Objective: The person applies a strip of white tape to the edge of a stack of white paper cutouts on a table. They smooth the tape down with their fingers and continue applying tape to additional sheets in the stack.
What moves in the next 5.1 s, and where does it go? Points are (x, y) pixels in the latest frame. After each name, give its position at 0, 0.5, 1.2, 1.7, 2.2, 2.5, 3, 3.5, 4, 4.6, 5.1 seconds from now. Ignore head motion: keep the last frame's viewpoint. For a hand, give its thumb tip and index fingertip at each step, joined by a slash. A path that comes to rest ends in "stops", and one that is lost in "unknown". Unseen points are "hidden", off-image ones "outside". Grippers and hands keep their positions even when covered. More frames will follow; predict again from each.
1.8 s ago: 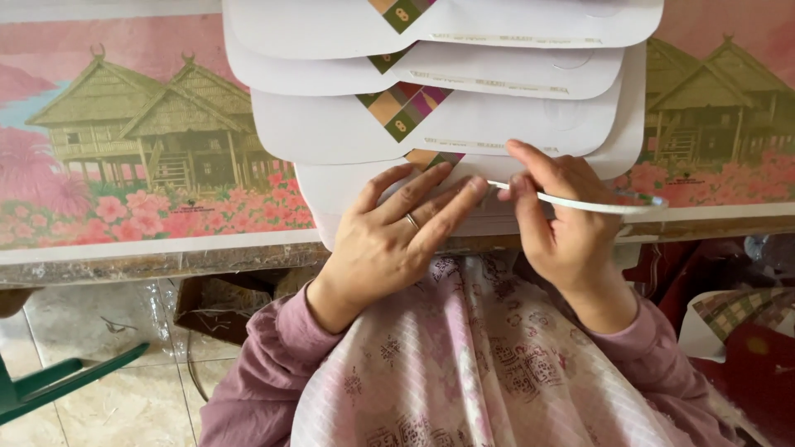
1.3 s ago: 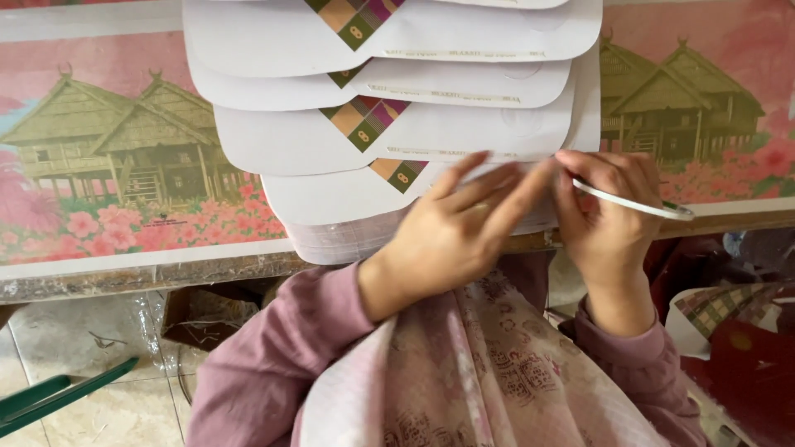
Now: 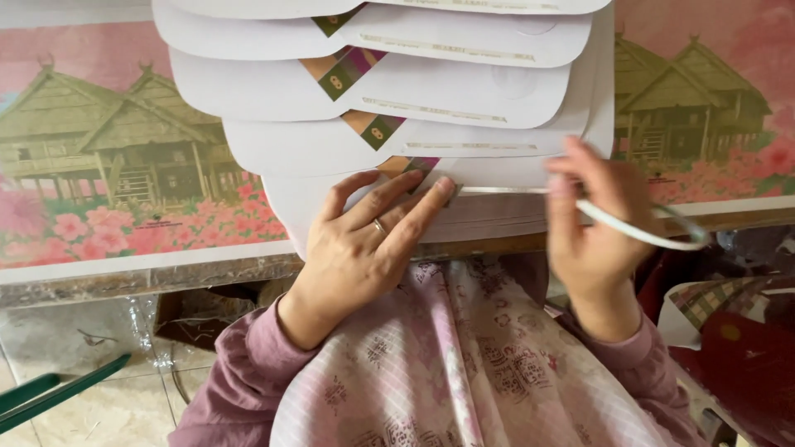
thin, nearly empty white tape roll: (643, 223) (674, 214) (641, 253) (650, 236) (695, 245) (633, 228) (601, 217) (646, 225) (647, 241) (626, 254) (639, 238)
white paper cutout: (404, 134) (404, 134) (363, 84) (367, 97) (367, 97) (367, 97) (367, 97) hidden hidden hidden hidden
white paper cutout: (435, 176) (428, 188) (397, 131) (398, 152) (398, 152) (368, 100) (380, 95) (380, 95) (337, 47) (349, 41) hidden
white paper cutout: hidden hidden (433, 183) (433, 183) (426, 186) (399, 142) (406, 144) (406, 144) (358, 102) (342, 59) (342, 59)
white paper cutout: hidden hidden hidden hidden hidden (433, 194) (433, 194) (433, 194) (391, 150) (396, 148) (372, 104)
left hand: (409, 206)/(446, 182) (547, 205)/(595, 186) (494, 210)/(517, 158) (406, 218)/(440, 189) (541, 192)/(587, 175) (481, 194)/(502, 141) (402, 207)/(429, 170) (417, 219)/(438, 182) (483, 171)/(530, 152) (462, 205)/(492, 172) (403, 213)/(435, 187)
right hand: (555, 173)/(561, 145) (581, 166)/(593, 167) (553, 210)/(546, 188) (562, 177)/(567, 156) (596, 182)/(608, 168) (581, 192)/(572, 153) (523, 189)/(513, 163) (573, 174)/(581, 156) (586, 178)/(591, 166) (544, 211)/(538, 193) (561, 179)/(561, 162)

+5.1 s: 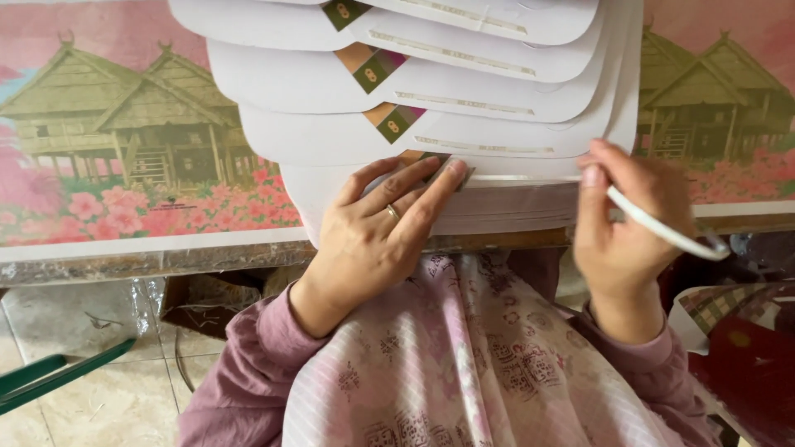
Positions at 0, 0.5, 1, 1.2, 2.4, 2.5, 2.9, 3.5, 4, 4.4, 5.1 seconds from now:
thin, nearly empty white tape roll: (668, 223) (719, 223) (641, 252) (659, 231) (642, 215) (649, 212) (664, 250) (666, 221) (680, 244) (623, 277) (673, 234)
white paper cutout: (397, 75) (397, 75) (361, 33) (366, 25) hidden hidden hidden hidden hidden hidden hidden
white paper cutout: (422, 128) (422, 128) (381, 87) (382, 79) (346, 33) (346, 27) hidden hidden hidden hidden hidden
white paper cutout: (447, 174) (449, 175) (413, 131) (416, 126) (381, 86) (374, 88) (350, 27) (350, 27) (350, 27) hidden hidden
white paper cutout: hidden hidden (440, 177) (444, 177) (403, 130) (404, 131) (411, 121) (384, 84) (384, 84) (353, 41) hidden
white paper cutout: hidden hidden hidden hidden hidden (432, 183) (442, 171) (414, 133) (414, 133) (381, 86) (363, 53)
white paper cutout: hidden hidden hidden hidden hidden hidden hidden (445, 177) (438, 177) (408, 132) (388, 98)
left hand: (423, 194)/(459, 166) (574, 201)/(618, 172) (533, 212)/(554, 141) (475, 176)/(504, 141) (480, 150)/(538, 121) (492, 160)/(529, 121) (494, 190)/(536, 150) (429, 213)/(454, 183) (500, 160)/(558, 142) (529, 193)/(554, 152) (416, 210)/(447, 181)
right hand: (587, 163)/(587, 145) (621, 155)/(626, 164) (567, 191)/(566, 178) (568, 195)/(558, 180) (593, 177)/(592, 141) (610, 181)/(597, 131) (568, 207)/(560, 191) (594, 168)/(603, 159) (619, 183)/(627, 164) (560, 220)/(558, 204) (596, 174)/(604, 153)

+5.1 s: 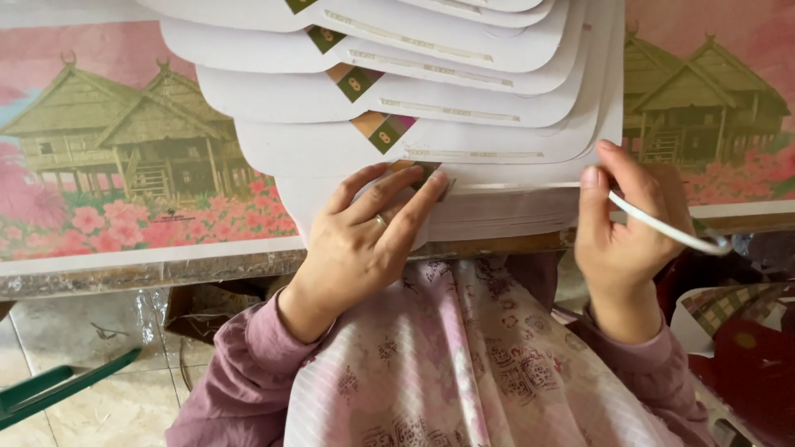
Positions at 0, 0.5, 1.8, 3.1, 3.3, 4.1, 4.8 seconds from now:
thin, nearly empty white tape roll: (668, 223) (724, 236) (615, 212) (623, 213) (644, 259) (751, 110) (751, 110)
white paper cutout: (447, 178) (441, 185) (400, 122) (369, 86) (377, 80) hidden hidden
white paper cutout: hidden hidden (440, 170) (401, 139) (408, 135) (390, 71) (390, 71)
left hand: (412, 204)/(441, 174) (567, 201)/(614, 197) (417, 189)/(439, 152) (521, 206)/(513, 140) (530, 212)/(556, 150) (436, 207)/(464, 180) (424, 204)/(456, 174)
right hand: (590, 165)/(598, 145) (615, 175)/(627, 166) (546, 187)/(532, 167) (568, 177)/(567, 148) (591, 208)/(579, 184) outside outside

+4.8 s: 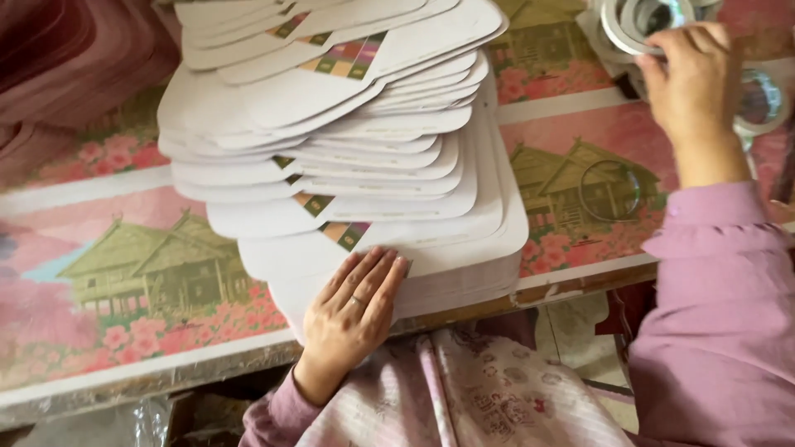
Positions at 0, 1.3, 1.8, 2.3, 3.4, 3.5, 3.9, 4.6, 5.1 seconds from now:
full white tape roll: hidden hidden (721, 75) (547, 250) (481, 278) (479, 271) (474, 283) (454, 283) (449, 270)
left hand: (384, 286)/(404, 260) (384, 288)/(404, 262) (398, 277)/(403, 243) (437, 267)/(421, 207) (432, 294)/(435, 222) (426, 300)/(429, 227) (434, 295)/(436, 224) (417, 284)/(420, 224) (410, 277)/(391, 242)

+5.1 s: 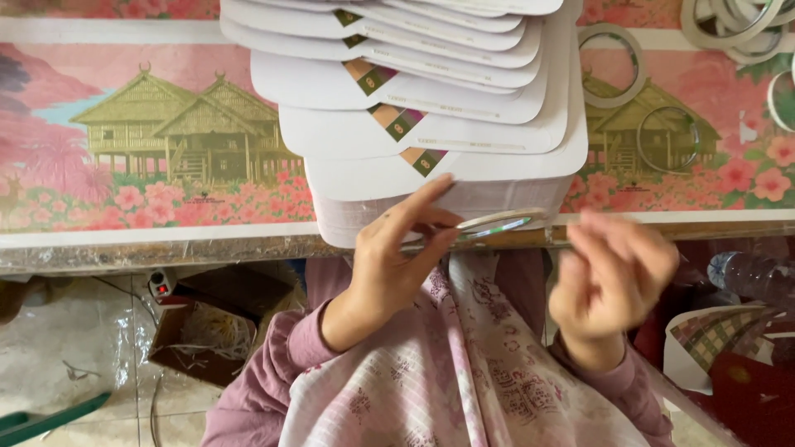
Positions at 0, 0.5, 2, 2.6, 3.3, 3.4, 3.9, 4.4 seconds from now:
full white tape roll: (499, 225) (578, 243) (618, 233) (613, 244) (620, 235) (617, 236) (607, 227) (603, 242)
white paper cutout: (445, 168) (445, 168) (441, 122) (425, 86) (426, 92) (426, 92) hidden hidden
white paper cutout: hidden hidden hidden (477, 163) (477, 163) (471, 168) (440, 140) (454, 134)
left hand: (452, 227)/(444, 184) (473, 226)/(484, 187) (490, 153)/(544, 120) (500, 186)/(518, 143) (479, 198)/(502, 173) (512, 204)/(544, 172) (488, 162)/(515, 124) (471, 182)/(491, 146)
right hand: (578, 249)/(578, 231) (498, 224)/(498, 206) (576, 164)/(585, 150) (557, 188)/(556, 197) (572, 175)/(583, 180) (570, 177)/(578, 184) (558, 179)/(574, 142) (547, 188)/(545, 197)

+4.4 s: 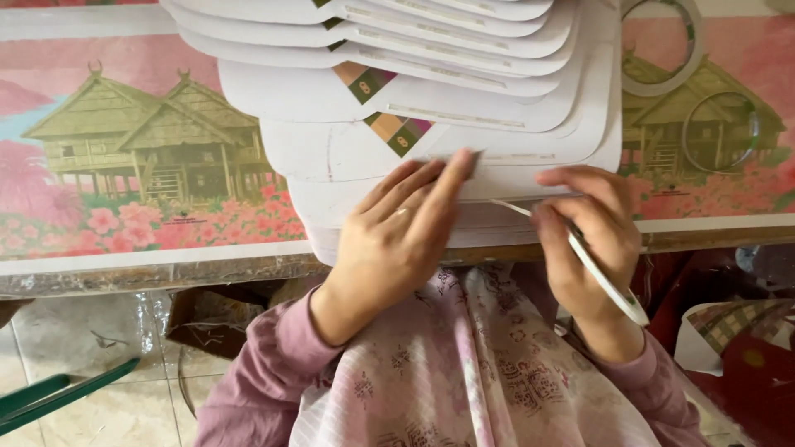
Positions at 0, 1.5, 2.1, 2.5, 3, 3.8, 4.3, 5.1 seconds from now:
full white tape roll: (606, 276) (576, 312) (601, 277) (622, 259) (609, 254) (555, 264) (555, 261) (640, 258)
white paper cutout: (429, 140) (385, 100) (395, 105) (395, 105) (356, 59) (380, 60) stops
white paper cutout: (453, 192) (404, 145) (415, 151) (415, 151) (372, 109) (394, 106) stops
white paper cutout: hidden (437, 188) (437, 188) (438, 196) (400, 154) (423, 147) stops
white paper cutout: hidden hidden hidden hidden (429, 196) (429, 196) (429, 196) (454, 189)
left hand: (451, 197)/(473, 160) (534, 245)/(548, 180) (422, 214)/(457, 186) (504, 224)/(555, 197) (466, 176)/(494, 137) (423, 220)/(451, 192) (423, 223)/(451, 189) (573, 210)/(614, 191)
right hand: (543, 206)/(541, 212) (526, 236)/(537, 232) (536, 192)/(546, 177) (569, 188)/(581, 191) (546, 192)/(557, 155) (494, 190)/(496, 205) (491, 184)/(490, 190) (609, 166)/(615, 195)

